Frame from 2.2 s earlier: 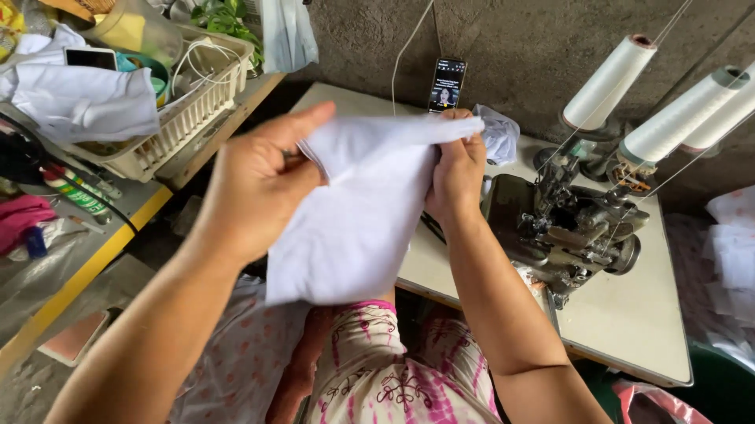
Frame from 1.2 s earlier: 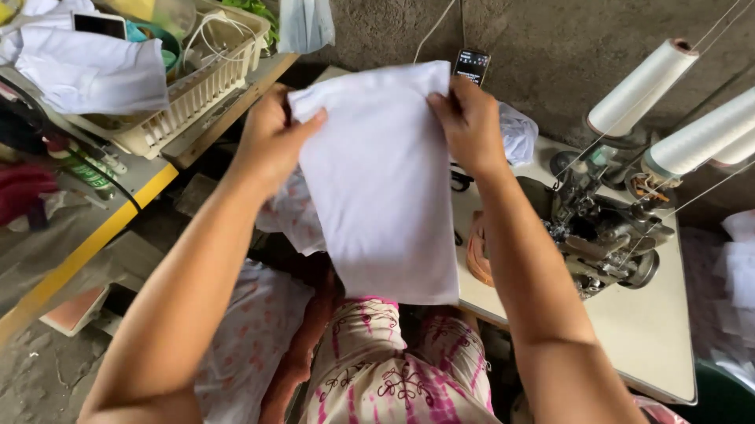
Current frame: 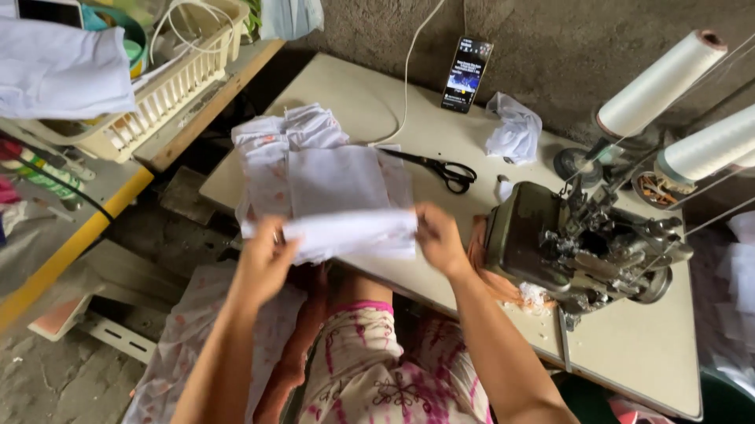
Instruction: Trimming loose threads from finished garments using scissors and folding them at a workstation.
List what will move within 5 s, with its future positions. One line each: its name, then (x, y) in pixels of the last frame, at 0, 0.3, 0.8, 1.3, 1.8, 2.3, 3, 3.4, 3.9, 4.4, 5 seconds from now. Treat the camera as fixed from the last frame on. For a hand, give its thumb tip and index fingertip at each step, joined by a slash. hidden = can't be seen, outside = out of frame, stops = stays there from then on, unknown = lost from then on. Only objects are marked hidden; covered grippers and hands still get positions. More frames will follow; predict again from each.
white fabric piece: (344, 206) (340, 185) (336, 182) (340, 183) (350, 190) (356, 185) (343, 224) (343, 219) (336, 212) (335, 214) (342, 218)
large black scissors: (434, 166) (434, 166) (434, 166) (434, 166) (434, 166) (434, 166) (434, 166) (434, 166) (440, 174) (446, 209) (428, 323)
left hand: (300, 238)/(294, 228) (299, 151)/(291, 158) (302, 162)/(292, 163) (299, 161)/(289, 161) (359, 170)/(352, 151) (312, 175)/(328, 162) (309, 208)/(284, 202) (344, 205)/(341, 187) (394, 213)/(381, 185) (399, 247)/(388, 205) (380, 251)/(377, 247)
right hand: (413, 230)/(401, 217) (379, 151)/(381, 154) (371, 156)/(381, 150) (377, 158)/(385, 152) (371, 184)/(390, 175) (379, 216)/(397, 192) (373, 201)/(389, 168) (354, 224)/(372, 195) (459, 198)/(459, 182) (429, 228)/(429, 236) (464, 342)/(431, 372)

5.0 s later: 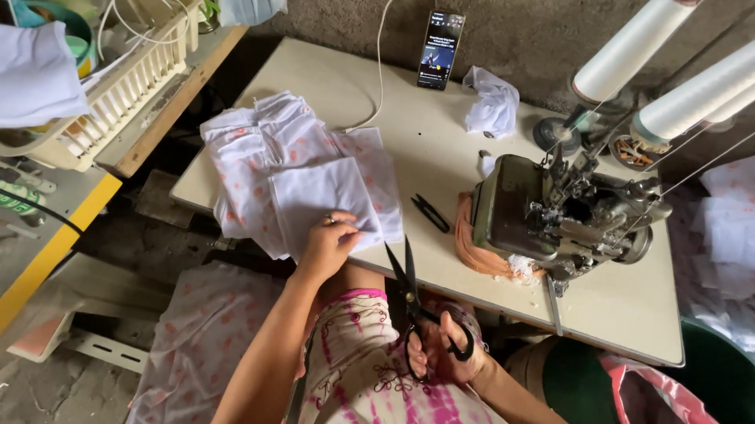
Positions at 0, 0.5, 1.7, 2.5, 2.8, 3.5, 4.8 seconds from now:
large black scissors: (412, 300) (391, 296) (393, 292) (372, 275) (383, 280) (382, 291) (389, 300)
left hand: (360, 236)/(357, 231) (358, 234)/(356, 231) (337, 239)/(353, 226) (345, 224)/(339, 229) (351, 240)/(357, 235) (355, 233)/(358, 227) (341, 231)/(354, 227)
right hand: (447, 315)/(419, 347) (413, 298)/(390, 338) (416, 293)/(388, 335) (389, 269)/(361, 317) (409, 272)/(373, 316) (407, 288)/(373, 335) (411, 303)/(375, 345)

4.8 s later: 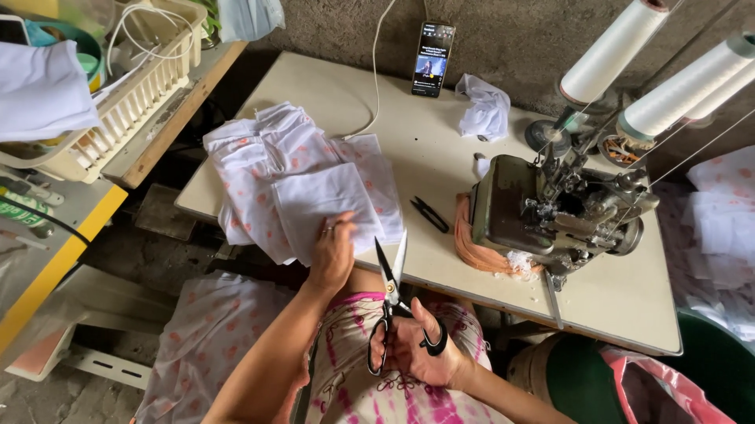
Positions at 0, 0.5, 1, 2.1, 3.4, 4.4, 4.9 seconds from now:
large black scissors: (393, 296) (389, 295) (376, 267) (386, 264) (388, 257) (388, 255) (386, 251)
left hand: (342, 233)/(355, 228) (299, 245)/(310, 220) (341, 177)/(339, 166) (293, 250)/(293, 232) (366, 243)/(353, 199) (352, 235)/(355, 209) (360, 249)/(352, 214)
right hand: (414, 298)/(380, 341) (412, 295)/(379, 340) (413, 271)/(361, 312) (423, 270)/(376, 303) (429, 263)/(393, 299) (411, 261)/(403, 293) (421, 249)/(384, 286)

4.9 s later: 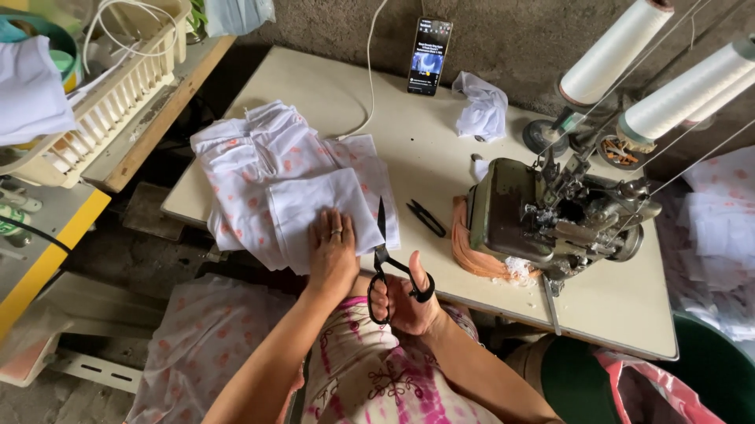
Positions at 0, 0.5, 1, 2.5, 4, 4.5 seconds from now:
white fabric piece: (319, 214) (325, 215) (325, 217) (335, 227) (345, 231) (347, 229)
large black scissors: (382, 256) (378, 256) (370, 248) (380, 226) (390, 204) (407, 181)
left hand: (355, 251)/(347, 216) (357, 253)/(351, 224) (361, 267)/(351, 226) (367, 271)/(356, 238) (353, 269)/(361, 240) (335, 248)/(349, 229)
right hand: (418, 254)/(380, 292) (406, 255)/(390, 286) (402, 245)/(385, 275) (420, 236)/(380, 274) (396, 223)/(402, 250) (402, 216)/(410, 220)

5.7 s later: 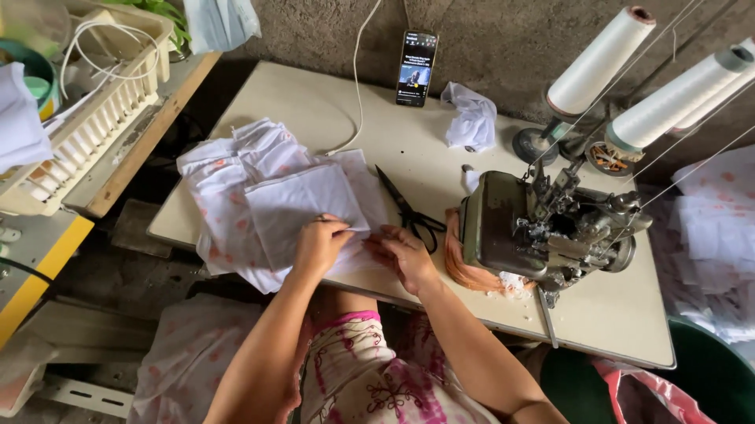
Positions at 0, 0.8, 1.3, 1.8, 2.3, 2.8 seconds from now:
white fabric piece: (307, 212) (300, 213) (301, 201) (333, 249) stops
left hand: (353, 233)/(349, 227) (336, 221)/(331, 218) (243, 207)/(244, 194) (292, 281)/(294, 280) (286, 240)/(283, 253) (282, 235)/(278, 250)
right hand: (382, 241)/(381, 227) (346, 218)/(341, 200) (333, 164)/(326, 147) (387, 268)/(378, 258) (364, 220)/(378, 229) (369, 217)/(378, 221)

